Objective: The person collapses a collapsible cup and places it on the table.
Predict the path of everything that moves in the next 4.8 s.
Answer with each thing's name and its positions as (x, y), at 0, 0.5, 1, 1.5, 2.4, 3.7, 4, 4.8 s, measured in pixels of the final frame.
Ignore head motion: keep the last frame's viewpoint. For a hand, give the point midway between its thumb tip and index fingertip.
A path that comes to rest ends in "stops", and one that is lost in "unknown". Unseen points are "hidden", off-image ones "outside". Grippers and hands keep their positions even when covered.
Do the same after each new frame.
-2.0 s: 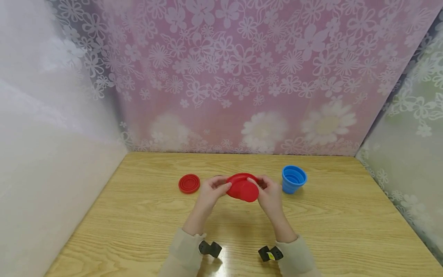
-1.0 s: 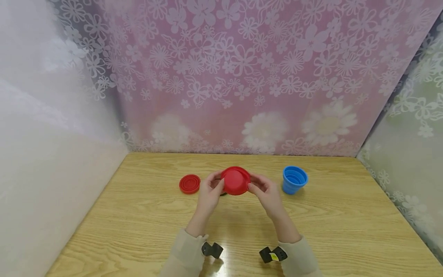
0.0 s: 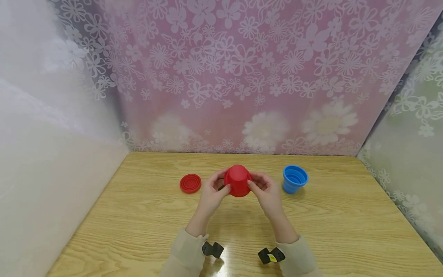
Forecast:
red collapsible cup: (238, 180) (232, 175) (235, 175) (237, 179) (237, 175) (240, 187) (238, 191) (237, 196)
left hand: (236, 176) (230, 173) (227, 171) (228, 175) (230, 169) (237, 176) (239, 178) (240, 180)

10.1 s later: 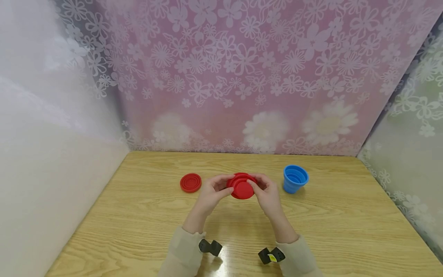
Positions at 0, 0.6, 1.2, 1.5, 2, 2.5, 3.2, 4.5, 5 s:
red collapsible cup: (242, 185) (238, 184) (240, 183) (241, 182) (237, 182) (235, 177) (237, 180) (239, 183) (238, 190)
left hand: (239, 183) (236, 179) (237, 177) (239, 178) (237, 177) (232, 173) (231, 177) (233, 175) (237, 179)

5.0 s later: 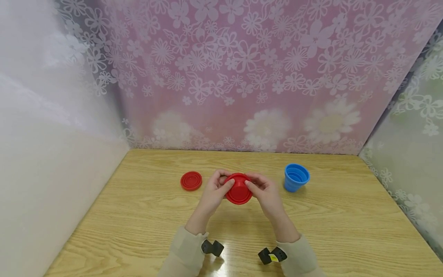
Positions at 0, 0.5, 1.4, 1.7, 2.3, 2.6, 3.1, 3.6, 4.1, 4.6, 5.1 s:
red collapsible cup: (239, 189) (238, 192) (238, 194) (237, 194) (235, 194) (236, 192) (244, 185) (241, 182) (238, 179) (240, 177) (243, 179)
right hand: (250, 178) (247, 181) (246, 182) (245, 183) (244, 183) (246, 181) (256, 175) (257, 174) (256, 177) (258, 176) (261, 174)

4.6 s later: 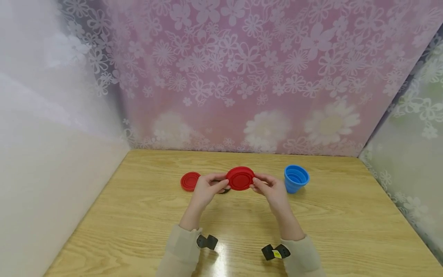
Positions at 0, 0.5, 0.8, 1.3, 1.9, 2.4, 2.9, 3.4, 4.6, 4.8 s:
red collapsible cup: (240, 178) (242, 179) (244, 179) (248, 180) (250, 182) stops
left hand: (233, 178) (234, 178) (238, 179) (243, 179) (246, 182) (248, 182) (249, 182) (253, 178) (282, 182) (285, 182)
right hand: (258, 177) (261, 176) (261, 176) (263, 176) (265, 180) (265, 182) (265, 180) (271, 179) (313, 179) (316, 179)

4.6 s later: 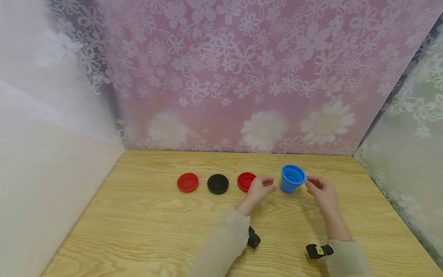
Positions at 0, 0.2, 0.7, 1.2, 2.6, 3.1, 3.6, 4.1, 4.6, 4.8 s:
blue collapsible cup: (292, 178) (292, 178) (292, 178) (289, 177) (241, 179) (236, 181) (238, 190) (238, 190) (238, 193) (239, 194)
left hand: (279, 182) (282, 181) (290, 180) (285, 180) (235, 172) (231, 171) (231, 175) (231, 175) (235, 181) (237, 183)
right hand: (310, 178) (313, 178) (309, 177) (304, 177) (257, 175) (252, 172) (253, 174) (255, 176) (253, 178) (249, 180)

